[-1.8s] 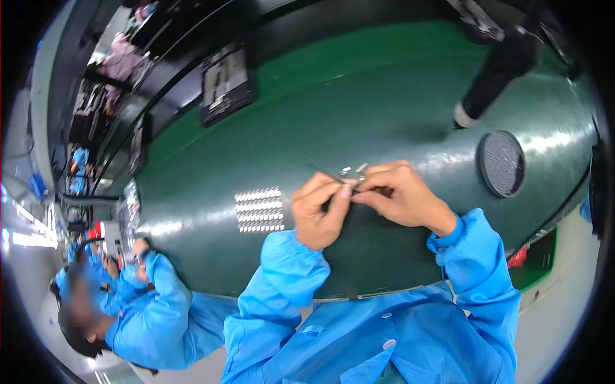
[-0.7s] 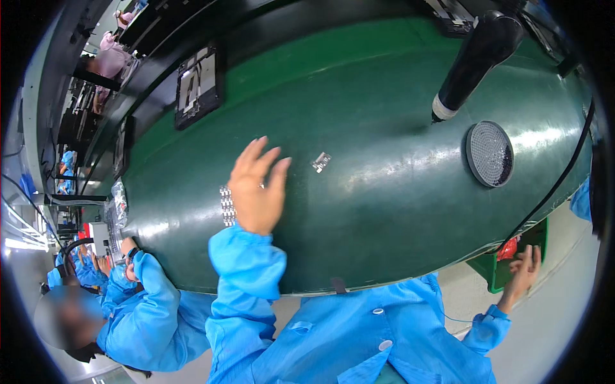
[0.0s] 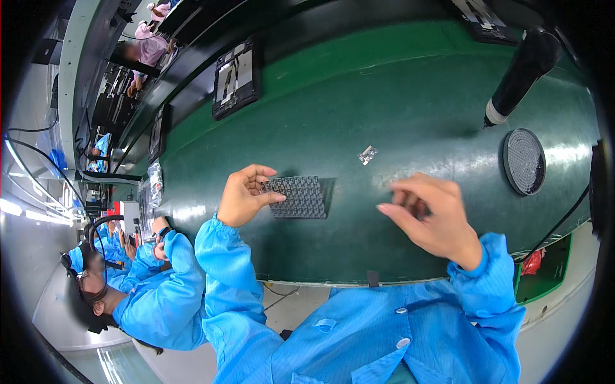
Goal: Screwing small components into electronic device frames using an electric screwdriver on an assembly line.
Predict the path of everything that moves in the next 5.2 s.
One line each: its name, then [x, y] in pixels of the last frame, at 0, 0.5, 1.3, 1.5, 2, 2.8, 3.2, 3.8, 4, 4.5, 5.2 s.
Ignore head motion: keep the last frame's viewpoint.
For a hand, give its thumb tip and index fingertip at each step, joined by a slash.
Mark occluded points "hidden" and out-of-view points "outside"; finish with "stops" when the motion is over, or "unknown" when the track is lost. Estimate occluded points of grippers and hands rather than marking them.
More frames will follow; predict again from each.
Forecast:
black electric screwdriver: [521, 75] [521, 75] [521, 75] [521, 75] [521, 75] [524, 110] [512, 132] [498, 122] [540, 123] [583, 133] [586, 134]
sheet of small components: [297, 197] [325, 194] [323, 197] [323, 196] [329, 191] stops
black tablet frame with silver panel: [483, 17] [483, 17] [483, 17] [483, 17] [483, 17] [483, 17] [483, 17] [470, 9] [495, 57] [489, 191] [486, 167]
left hand: [281, 196]/[274, 178] [308, 193]/[307, 188] [309, 190]/[305, 177] [307, 184]/[300, 168] [356, 216]/[352, 174] [345, 201]/[338, 163] [416, 81]/[432, 60] [401, 33]/[406, 17] [403, 105]/[413, 73] [411, 262]/[426, 241] [432, 268]/[440, 244]
right hand: [387, 214]/[392, 188] [334, 181]/[337, 174] [333, 180]/[333, 174] [332, 176]/[329, 161] [497, 130]/[515, 110] [481, 127]/[494, 108] [468, 156]/[483, 110] [470, 161]/[469, 121] [506, 166]/[506, 140] [544, 119]/[553, 110] [535, 124]/[548, 98]

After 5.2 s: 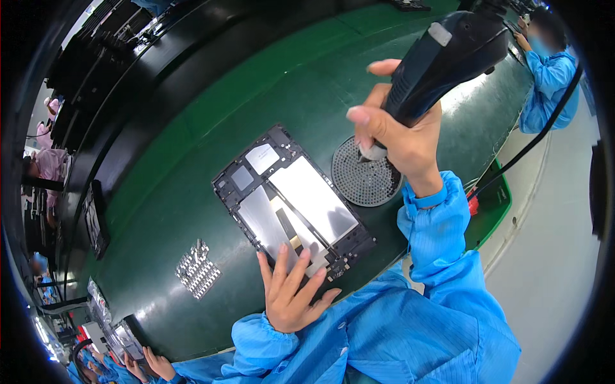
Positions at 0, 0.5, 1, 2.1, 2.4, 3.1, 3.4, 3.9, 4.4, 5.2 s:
black electric screwdriver: [434, 77] [414, 76] [396, 73] [434, 85] [446, 85] [403, 69] [398, 69] [427, 74] [390, 104] [194, 148]
left hand: [334, 291]/[323, 271] [337, 284]/[331, 273] [339, 284]/[333, 274] [334, 211]/[330, 199] [356, 176]/[354, 171] [354, 184]/[357, 171] [358, 186]/[352, 179] [274, 234]/[274, 222] [192, 257]/[188, 249] [199, 245]/[200, 238]
right hand: [350, 115]/[364, 71] [348, 106]/[363, 79] [335, 104]/[351, 82] [364, 109]/[378, 79] [367, 115]/[377, 78] [345, 103]/[357, 75] [342, 107]/[355, 82] [354, 104]/[370, 77] [354, 106]/[361, 68] [191, 201]/[184, 170]

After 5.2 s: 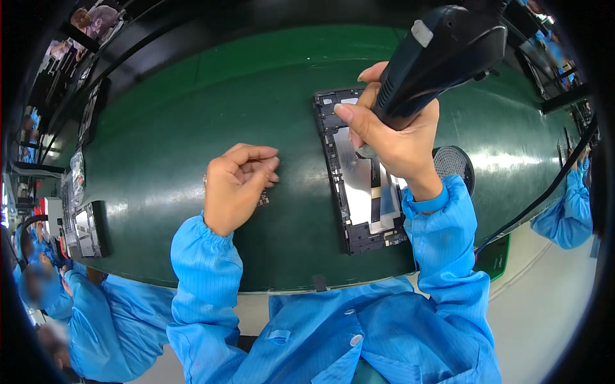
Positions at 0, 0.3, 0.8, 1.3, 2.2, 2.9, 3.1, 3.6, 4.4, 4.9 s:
black electric screwdriver: [430, 72] [437, 71] [419, 63] [400, 62] [507, 103] [518, 126] [511, 122] [532, 132] [418, 79] [426, 108]
small metal component: hidden [326, 156] [333, 143] [330, 142] [340, 171] stops
left hand: [272, 160]/[274, 154] [322, 156]/[318, 152] [333, 147]/[329, 144] [330, 148]/[326, 146] [334, 152]/[313, 122] [325, 173]/[326, 111] [324, 174]/[327, 112] [331, 175]/[326, 117] [339, 156]/[337, 121] [339, 151]/[340, 113]
right hand: [341, 108]/[359, 75] [349, 102]/[368, 67] [320, 105]/[339, 67] [313, 104]/[330, 71] [408, 100]/[435, 56] [473, 116]/[487, 106] [467, 114]/[482, 103] [483, 115]/[500, 104] [325, 125]/[341, 87] [319, 147]/[335, 107]

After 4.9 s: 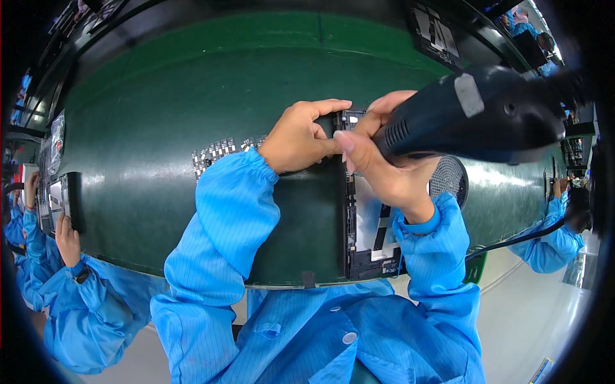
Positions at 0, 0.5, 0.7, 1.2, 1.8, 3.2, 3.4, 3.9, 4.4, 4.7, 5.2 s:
black electric screwdriver: [459, 120] [527, 156] [536, 154] [521, 153] [515, 127] [514, 123] [508, 127] [506, 120] [514, 147] [516, 149] [527, 151]
black tablet frame with silver panel: [381, 195] [381, 195] [381, 195] [349, 34] outside stops
black tablet frame with silver panel: [435, 36] [435, 36] [435, 36] [435, 36] [435, 36] [435, 36] [435, 36] [430, 42] [383, 163] [378, 177] [378, 177]
left hand: [345, 145]/[350, 107] [342, 145]/[347, 104] [383, 271]/[401, 251] [314, 88]/[322, 67] [404, 148]/[413, 111] [423, 142]/[439, 114] [357, 44]/[383, 29] [347, 47]/[368, 29] [353, 251]/[362, 214] [262, 152]/[257, 137] [299, 127]/[296, 117]
right hand: [341, 138]/[369, 98] [476, 121]/[503, 99] [531, 143]/[532, 119] [506, 140]/[518, 135] [500, 133]/[510, 127] [503, 133]/[515, 129] [499, 137]/[512, 133] [497, 133]/[511, 129] [501, 133]/[510, 126] [500, 135]/[509, 130] [507, 135]/[520, 130]

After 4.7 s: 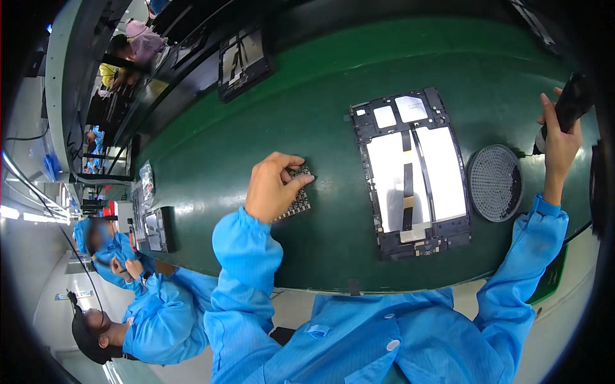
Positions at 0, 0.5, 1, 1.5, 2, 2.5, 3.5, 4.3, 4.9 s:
black electric screwdriver: [565, 110] [573, 110] [572, 131] [561, 121] [564, 127] [529, 123] [435, 99] [406, 119] [466, 131]
small metal component: hidden [333, 146] [384, 110] [387, 112] [371, 124] [374, 172] [381, 169] hidden hidden
left hand: [307, 177]/[301, 164] [329, 150]/[324, 142] [382, 112]/[375, 113] [385, 119]/[380, 117] [364, 128]/[358, 122] [369, 175]/[369, 169] [374, 169]/[366, 168] [369, 166]/[369, 165] [359, 195]/[353, 184]
right hand: [544, 98]/[552, 87] [545, 95]/[558, 83] [521, 116]/[537, 102] [509, 113]/[525, 99] [512, 116]/[528, 99] [434, 136]/[457, 89] [346, 142]/[355, 101] [330, 159]/[332, 125] [383, 163]/[410, 88]

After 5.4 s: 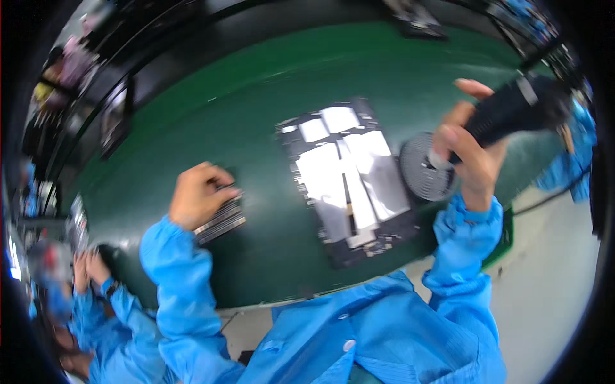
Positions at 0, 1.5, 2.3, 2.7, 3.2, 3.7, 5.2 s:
black electric screwdriver: [500, 115] [438, 82] [334, 77] [340, 94] [467, 101] [442, 133] [501, 107]
black tablet frame with silver panel: [346, 182] [346, 182] [346, 182] [346, 182] [354, 180] [244, 49] [325, 14]
black tablet frame with silver panel: [415, 17] [415, 17] [415, 17] [415, 17] [415, 17] [415, 17] [435, 82]
left hand: [234, 194]/[226, 182] [296, 174]/[292, 168] [284, 161]/[284, 155] [279, 165]/[284, 154] [366, 267]/[369, 244] [252, 92]/[247, 77] [315, 147]/[337, 110]
right hand: [443, 125]/[458, 91] [336, 121]/[354, 71] [266, 131]/[276, 104] [264, 148]/[270, 113] [391, 105]/[416, 70] [374, 148]/[395, 116] [454, 115]/[464, 98]

